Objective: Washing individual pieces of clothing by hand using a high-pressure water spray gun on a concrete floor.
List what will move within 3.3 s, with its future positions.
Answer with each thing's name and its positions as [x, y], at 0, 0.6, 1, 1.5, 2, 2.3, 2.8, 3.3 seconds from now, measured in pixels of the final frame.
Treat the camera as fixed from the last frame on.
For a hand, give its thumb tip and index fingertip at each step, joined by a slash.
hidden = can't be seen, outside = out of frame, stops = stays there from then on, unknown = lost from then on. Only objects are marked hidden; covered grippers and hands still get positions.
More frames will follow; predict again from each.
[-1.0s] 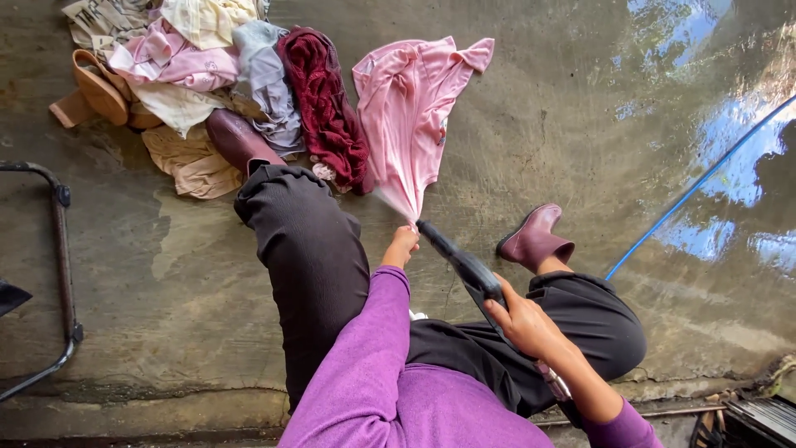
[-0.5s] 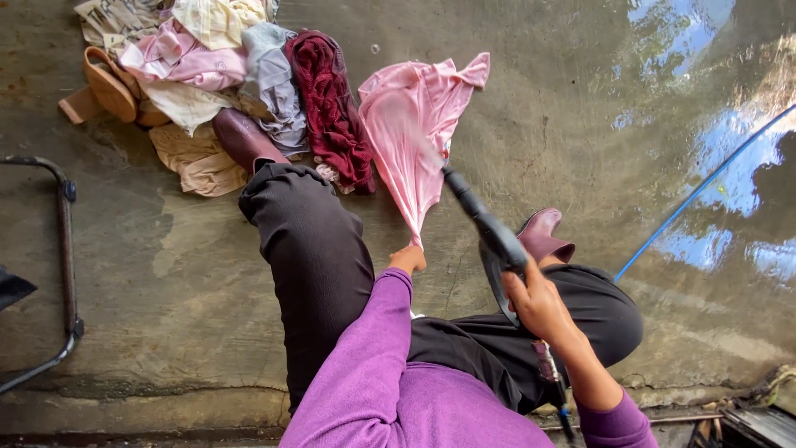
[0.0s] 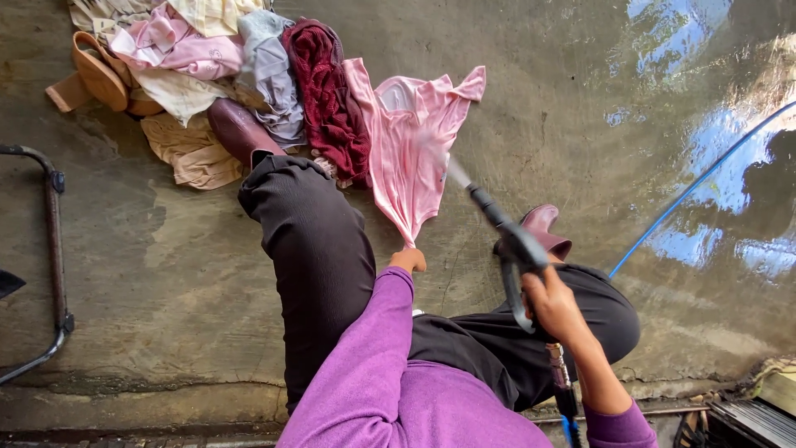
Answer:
black high-pressure spray gun: [519, 246] [511, 262] [560, 216] [522, 230] [497, 250] [491, 240] [509, 256] [515, 284]
left hand: [420, 267]/[417, 261] [421, 266]/[416, 261] [429, 274]/[417, 269] [426, 270]/[419, 262] [421, 260]/[411, 247] [415, 261]/[403, 240] [414, 264]/[409, 253] [419, 265]/[409, 253]
right hand: [524, 278]/[526, 282] [519, 294]/[522, 294] [554, 247]/[557, 252] [521, 261]/[525, 267] [502, 279]/[507, 286] [494, 273]/[496, 275] [511, 287]/[514, 295] [523, 309]/[524, 315]

